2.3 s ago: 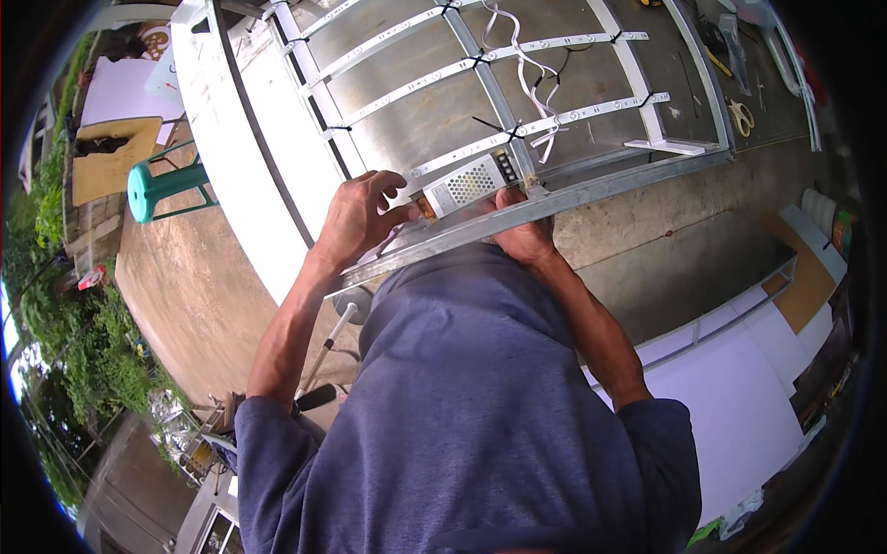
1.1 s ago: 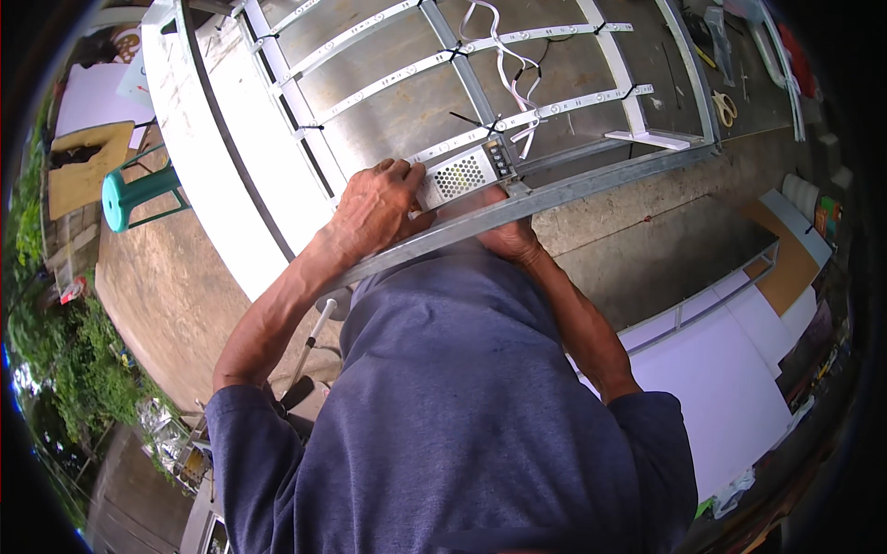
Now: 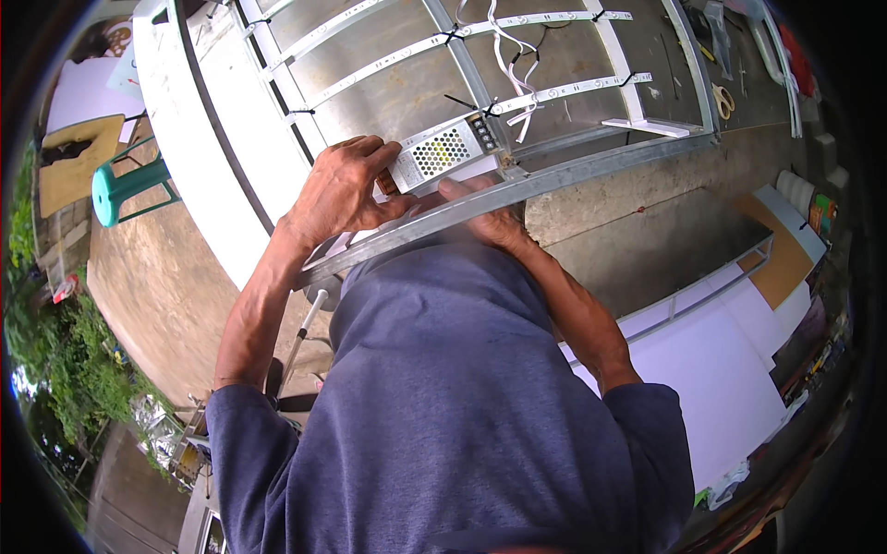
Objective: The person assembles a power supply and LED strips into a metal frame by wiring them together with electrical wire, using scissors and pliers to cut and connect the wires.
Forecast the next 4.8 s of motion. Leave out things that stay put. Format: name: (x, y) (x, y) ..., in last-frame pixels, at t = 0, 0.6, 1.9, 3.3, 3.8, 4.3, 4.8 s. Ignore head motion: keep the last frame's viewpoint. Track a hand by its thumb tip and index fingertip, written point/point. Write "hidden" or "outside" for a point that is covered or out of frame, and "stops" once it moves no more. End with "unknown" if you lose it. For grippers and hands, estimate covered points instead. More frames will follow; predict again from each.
perforated metal power supply: (441, 152) (447, 162) (456, 162) (448, 161) (451, 161) (458, 157) (460, 156)
twisted white electrical wires: (507, 55) (507, 55) (507, 55) (507, 55) (501, 35) (493, 35) (494, 35)
left hand: (398, 199)/(397, 154) (411, 198)/(406, 160) (387, 189)/(389, 174) (413, 173)/(393, 178) (408, 172)/(400, 176) (412, 169)/(399, 175) (420, 168)/(401, 176)
right hand: (436, 185)/(435, 181) (455, 187)/(448, 174) (467, 171)/(447, 163) (559, 130)/(536, 133) (521, 130)/(507, 116) (517, 130)/(509, 126) (528, 132)/(525, 134)

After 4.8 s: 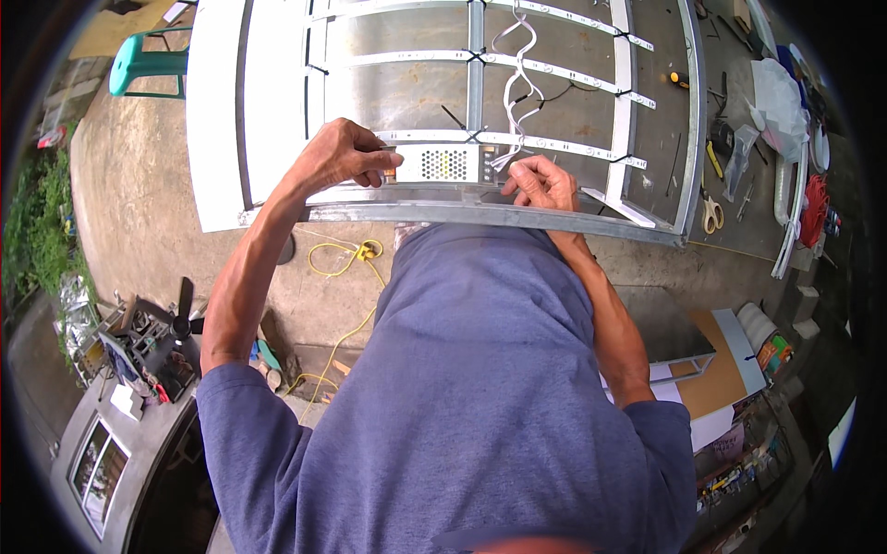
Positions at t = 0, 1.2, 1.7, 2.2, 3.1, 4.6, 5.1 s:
perforated metal power supply: (441, 165) (436, 167) (433, 162) (431, 162) (434, 168) (439, 187) (438, 186)
twisted white electrical wires: (521, 72) (522, 74) (528, 87) (535, 81) (527, 68) (513, 45) (518, 40)
left hand: (401, 161)/(383, 161) (396, 165)/(374, 169) (392, 158)/(371, 166) (388, 158)/(371, 168) (395, 164)/(374, 170) (389, 181)/(369, 175) (389, 181)/(369, 172)
right hand: (511, 168)/(508, 170) (497, 175)/(481, 181) (488, 173)/(473, 173) (486, 172)/(474, 176) (493, 176)/(484, 184) (494, 195)/(489, 204) (496, 196)/(489, 198)

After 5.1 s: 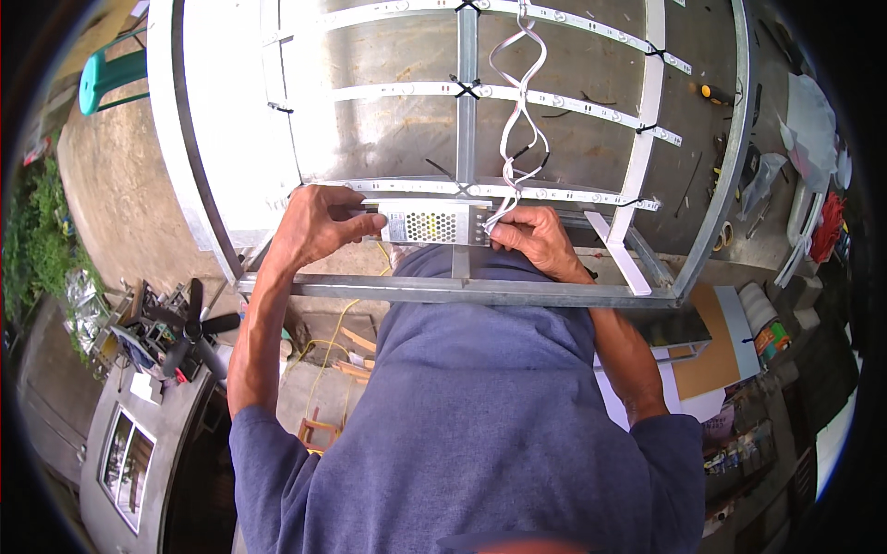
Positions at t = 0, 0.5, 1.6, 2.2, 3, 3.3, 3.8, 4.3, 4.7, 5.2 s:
perforated metal power supply: (430, 223) (429, 210) (428, 207) (441, 205) (424, 224) (424, 224) (424, 224) (424, 224) (424, 224) (431, 215)
flat white mounting strip: hidden (357, 219) (341, 212) (361, 206) (367, 198) (363, 196) (362, 197) (362, 195) (366, 200) (374, 202)
twisted white electrical wires: (521, 108) (465, 135) stops
left hand: (377, 224)/(356, 204) (378, 212)/(363, 210) (247, 217)/(233, 189) (306, 203)/(305, 189) (299, 204)/(298, 196) (298, 198)/(299, 194) (295, 200)/(296, 195) (294, 198)/(297, 195) (302, 205)/(300, 199) (308, 203)/(304, 199)
right hand: (491, 234)/(484, 231) (516, 250)/(510, 238) (460, 230)/(441, 207) (468, 233)/(447, 201) (240, 544)/(243, 521) outside outside outside (257, 402)/(245, 393) (461, 232)/(447, 197)

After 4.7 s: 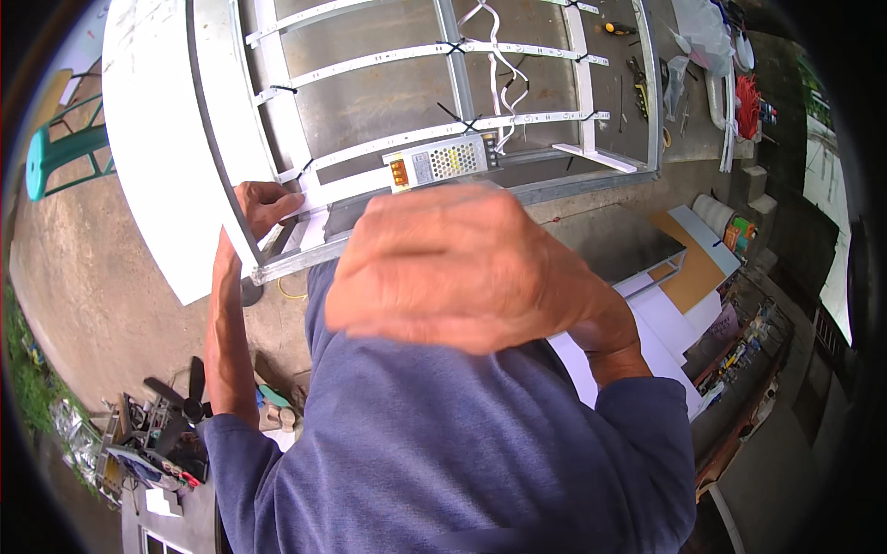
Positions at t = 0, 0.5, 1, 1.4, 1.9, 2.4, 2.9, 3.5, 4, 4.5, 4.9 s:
right hand: (357, 337)/(344, 317) (472, 172)/(455, 139) (469, 170)/(465, 135) (747, 522)/(735, 521) (521, 175)/(513, 163) (490, 151)/(484, 137) (491, 157)/(485, 145) (476, 162)/(461, 147) (545, 110)/(542, 103) (507, 139)/(520, 132) (520, 144)/(532, 141)

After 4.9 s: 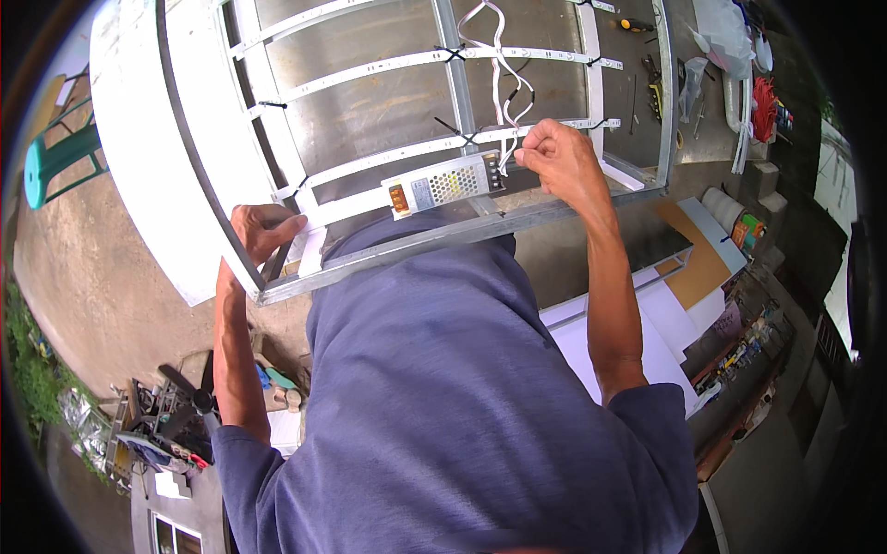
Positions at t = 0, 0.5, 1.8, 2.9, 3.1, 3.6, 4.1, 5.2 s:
perforated metal power supply: (443, 184) (442, 185) (449, 180) (453, 172) (453, 171) (450, 172) (452, 137) (453, 169)
flat white mounting strip: (363, 201) (367, 200) (374, 196) (376, 193) (376, 193) (376, 194) (385, 188) (381, 197)
twisted white electrical wires: (503, 72) (484, 61) stops
right hand: (518, 154)/(531, 151) (472, 177)/(465, 161) (476, 175)/(475, 157) (479, 181)/(463, 145) (472, 191)/(455, 149) (475, 173)/(456, 146) (472, 145)/(455, 119) (465, 166)/(449, 152)

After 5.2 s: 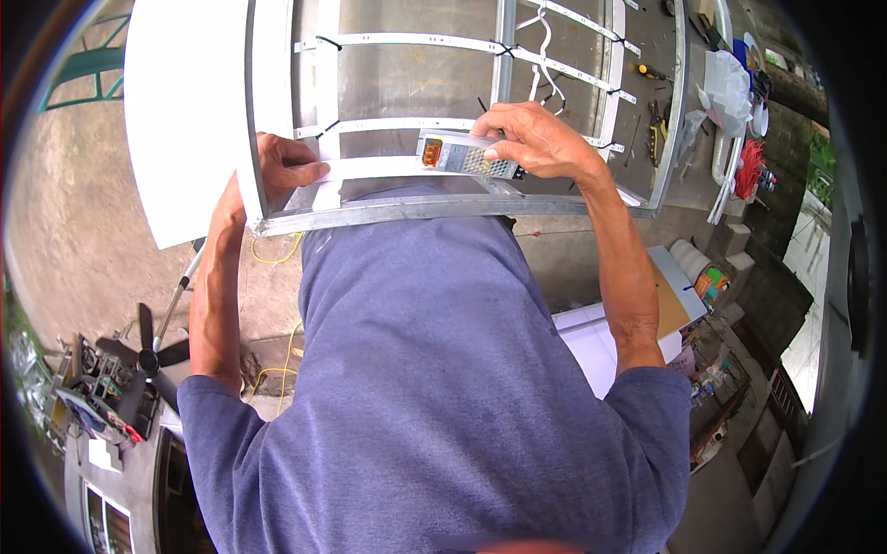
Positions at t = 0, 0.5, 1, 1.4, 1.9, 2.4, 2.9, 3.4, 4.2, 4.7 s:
flat white mounting strip: (398, 166) (387, 168) (383, 172) (388, 164) (387, 164) (387, 163) (387, 162) (386, 155) (384, 149) (373, 153)
left hand: (323, 170)/(315, 166) (320, 171)/(313, 169) (318, 174)/(312, 174) (318, 172)/(312, 168) (317, 171)/(311, 166) (315, 171)/(315, 161) (313, 166)/(316, 161) (316, 159)/(315, 157) (316, 155)/(314, 151) (309, 155)/(305, 157)
right hand: (489, 152)/(476, 136) (480, 160)/(470, 144) (499, 178)/(491, 144) (500, 173)/(489, 144) (497, 172)/(486, 146) (501, 168)/(490, 143) (501, 167)/(492, 142) (499, 164)/(490, 137) (501, 161)/(493, 133) (576, 135)/(566, 120)

